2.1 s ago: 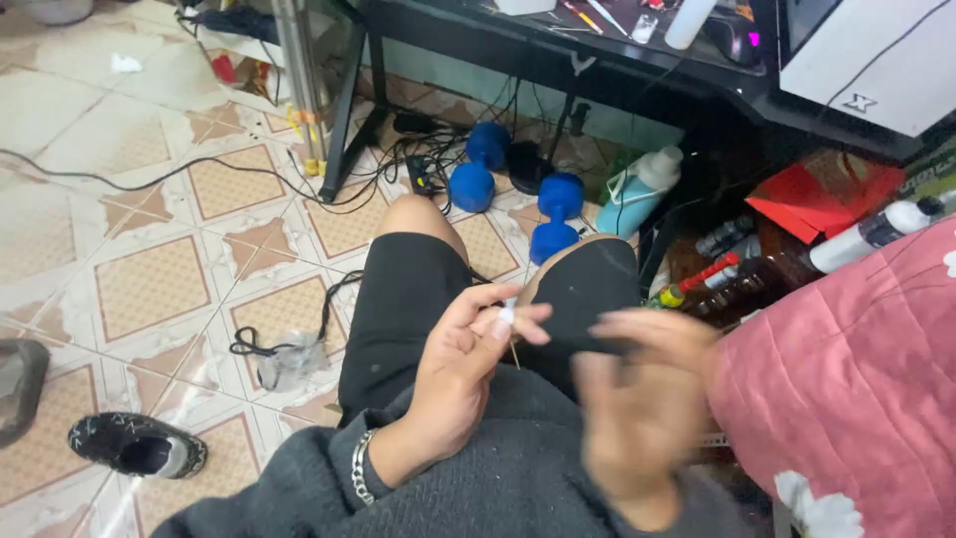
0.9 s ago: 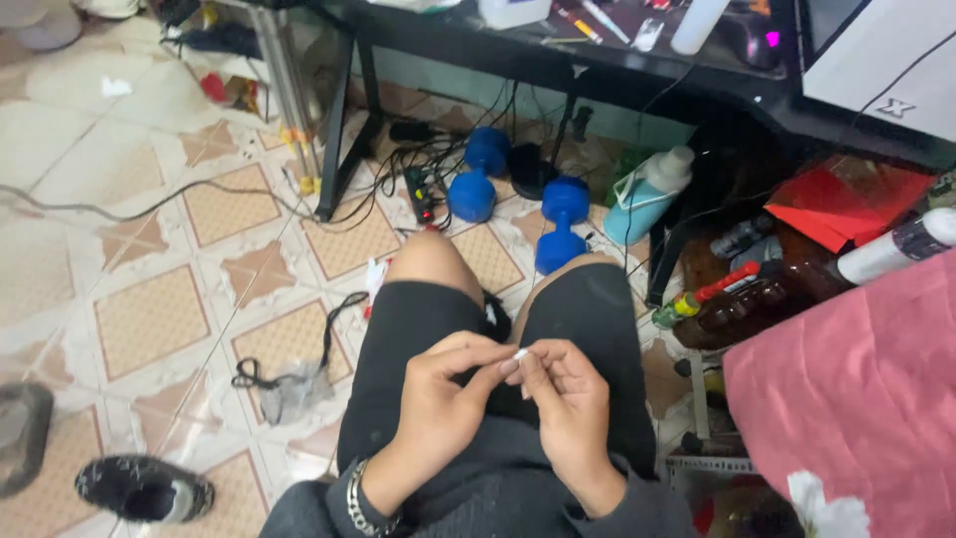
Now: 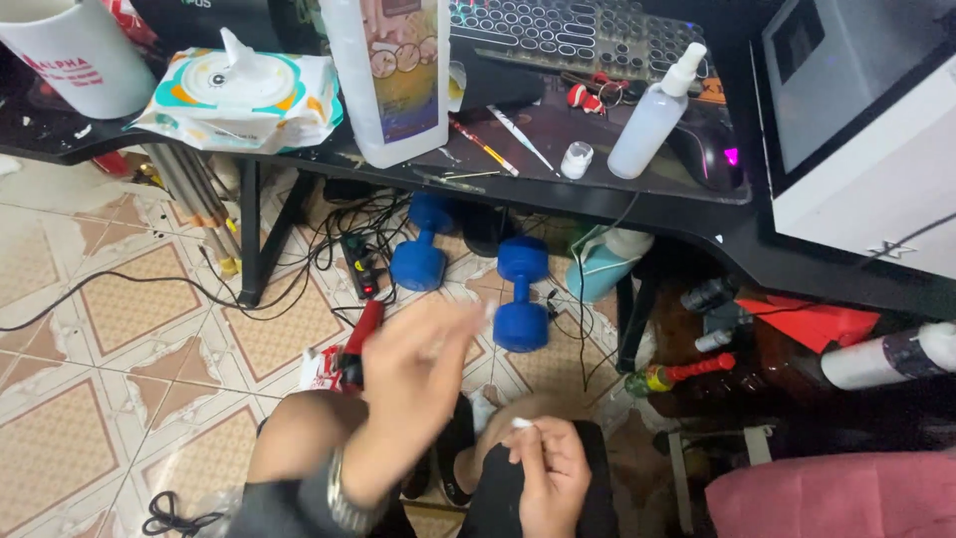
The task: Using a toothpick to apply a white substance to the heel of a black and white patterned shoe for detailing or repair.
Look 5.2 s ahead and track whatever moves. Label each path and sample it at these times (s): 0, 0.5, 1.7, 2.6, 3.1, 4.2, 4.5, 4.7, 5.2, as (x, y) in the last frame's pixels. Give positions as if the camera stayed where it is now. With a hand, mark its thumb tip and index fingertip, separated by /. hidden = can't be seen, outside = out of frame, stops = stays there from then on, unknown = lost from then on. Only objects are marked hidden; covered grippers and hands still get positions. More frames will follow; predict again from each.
cotton-tipped toothpick: (524, 426) (545, 412) (496, 381) (544, 362) (530, 359) (497, 373) stops
small white cotton tuft: (487, 308) (506, 148) hidden (472, 307) hidden hidden hidden hidden hidden
left hand: (476, 320)/(485, 319) (480, 165)/(504, 145) (474, 381)/(490, 386) (469, 310)/(469, 303) (491, 146)/(510, 133) (486, 363)/(492, 361) (491, 365)/(496, 365) (487, 361)/(496, 363) (489, 370)/(494, 374)
right hand: (533, 430)/(528, 429) (552, 416)/(544, 415) (499, 386)/(494, 386) (545, 359)/(543, 362) (532, 360)/(527, 362) (520, 379)/(533, 347) (514, 385)/(533, 363) (519, 382)/(536, 365) (507, 391)/(525, 366)

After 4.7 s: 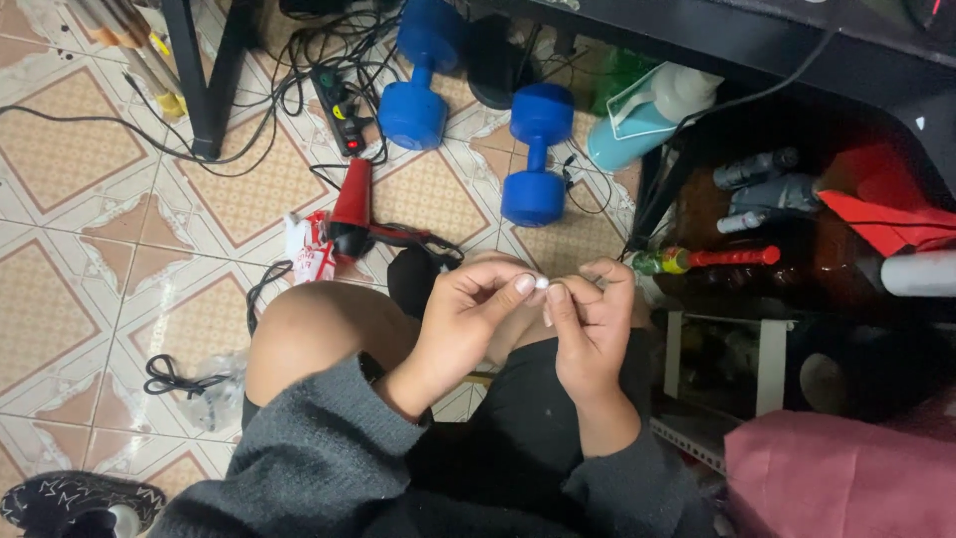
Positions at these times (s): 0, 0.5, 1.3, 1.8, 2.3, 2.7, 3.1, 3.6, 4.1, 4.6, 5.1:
cotton-tipped toothpick: (548, 284) (541, 288) (541, 290) (544, 302) (543, 309) (540, 305) (539, 295) (541, 287) stops
left hand: (533, 273)/(544, 275) (533, 283)/(538, 287) (532, 285)/(535, 290) (539, 300)/(540, 299) (539, 305)/(540, 308) (536, 294)/(547, 306) (536, 289)/(540, 289) (538, 287)/(550, 281) (540, 290)/(546, 274) (540, 295)/(543, 284) (537, 289)/(539, 281)
right hand: (558, 289)/(581, 271) (544, 300)/(569, 272) (543, 292)/(522, 307) (548, 302)/(532, 319) (544, 309)/(523, 318) (540, 308)/(520, 314) (536, 301)/(523, 297) (543, 294)/(532, 290) (547, 294)/(537, 293) (548, 296)/(538, 294) (545, 294)/(545, 287)

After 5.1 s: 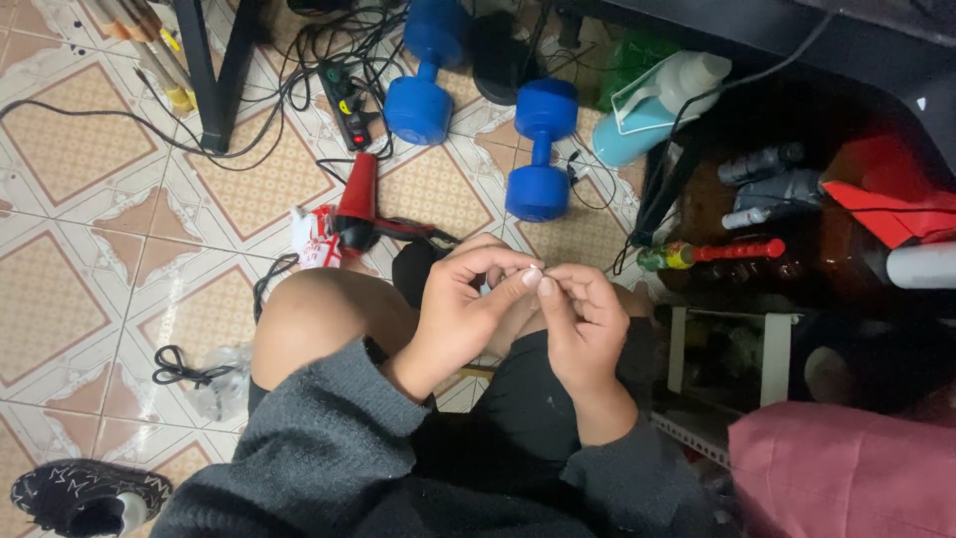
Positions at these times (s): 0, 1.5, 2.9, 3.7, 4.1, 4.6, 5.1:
cotton-tipped toothpick: (539, 271) (541, 277) (524, 282) (544, 272) (540, 275) stops
left hand: (538, 273)/(540, 264) (514, 252)/(522, 251) (519, 280)/(519, 279) (529, 273)/(547, 265) (538, 271)/(543, 268) (524, 263)/(533, 268) (537, 269)/(549, 258)
right hand: (547, 280)/(546, 273) (548, 282)/(544, 280) (535, 287)/(530, 287) (554, 273)/(546, 270) (548, 275)/(537, 276) stops

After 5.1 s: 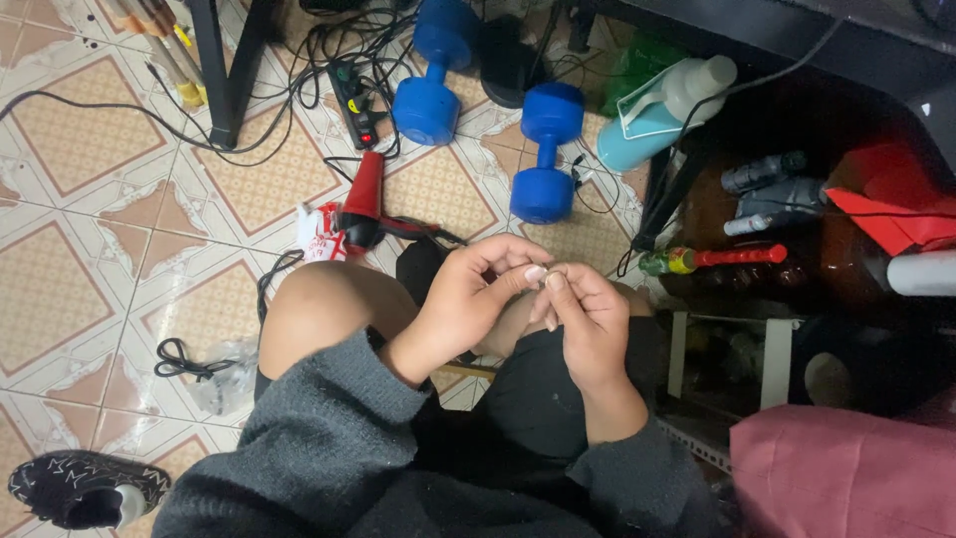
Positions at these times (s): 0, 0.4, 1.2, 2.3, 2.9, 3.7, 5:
left hand: (545, 266)/(557, 257) (540, 275)/(545, 275) (542, 273)/(548, 275) (537, 268)/(544, 251) (538, 274)/(543, 269) (543, 274)/(553, 272) (494, 214)/(499, 218)
right hand: (556, 274)/(541, 277) (553, 279)/(539, 281) (553, 279)/(538, 287) (550, 278)/(547, 272) (549, 282)/(538, 280) (539, 282)/(549, 268) outside

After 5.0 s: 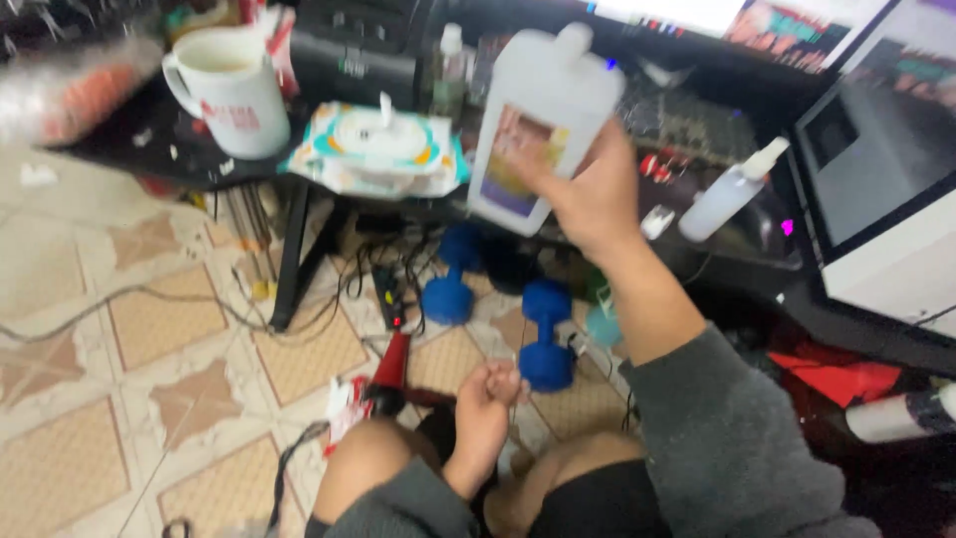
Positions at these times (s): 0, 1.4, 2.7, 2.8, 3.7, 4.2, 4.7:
cotton-tipped toothpick: hidden (547, 389) (526, 376) stops
large translucent labeled bottle: (541, 131) (620, 407) (524, 175) (527, 176) (534, 205) stops
left hand: (513, 372)/(517, 375) (546, 397)/(546, 385) (527, 385)/(530, 383) (525, 384)/(529, 382) (533, 391)/(536, 385) (530, 388)/(535, 386) (527, 385)/(530, 376)
right hand: (514, 156)/(556, 99) (618, 410)/(615, 378) (524, 141)/(580, 109) (522, 163)/(590, 116) (540, 379)/(533, 383) (534, 380)/(537, 380) (525, 386)/(529, 371)

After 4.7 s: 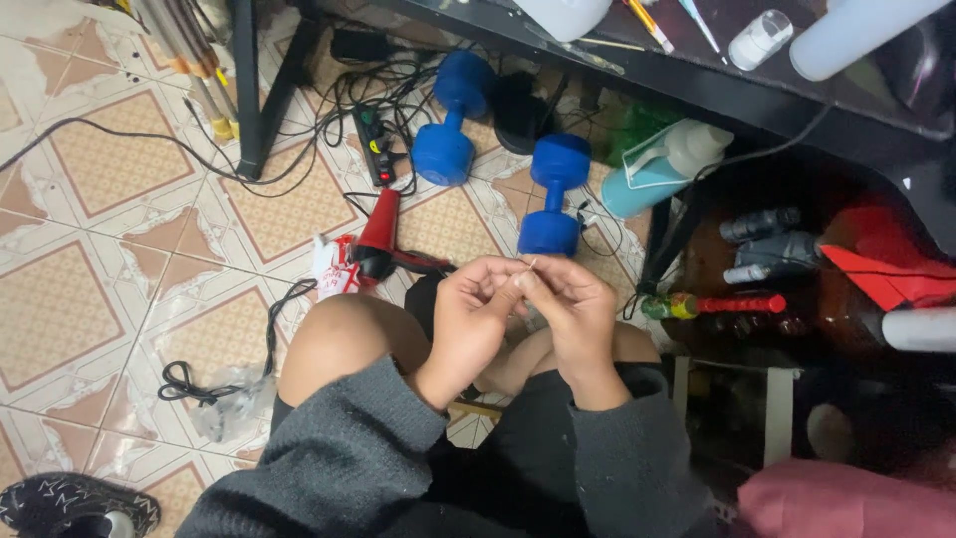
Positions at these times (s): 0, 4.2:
left hand: (524, 277)/(529, 267) outside

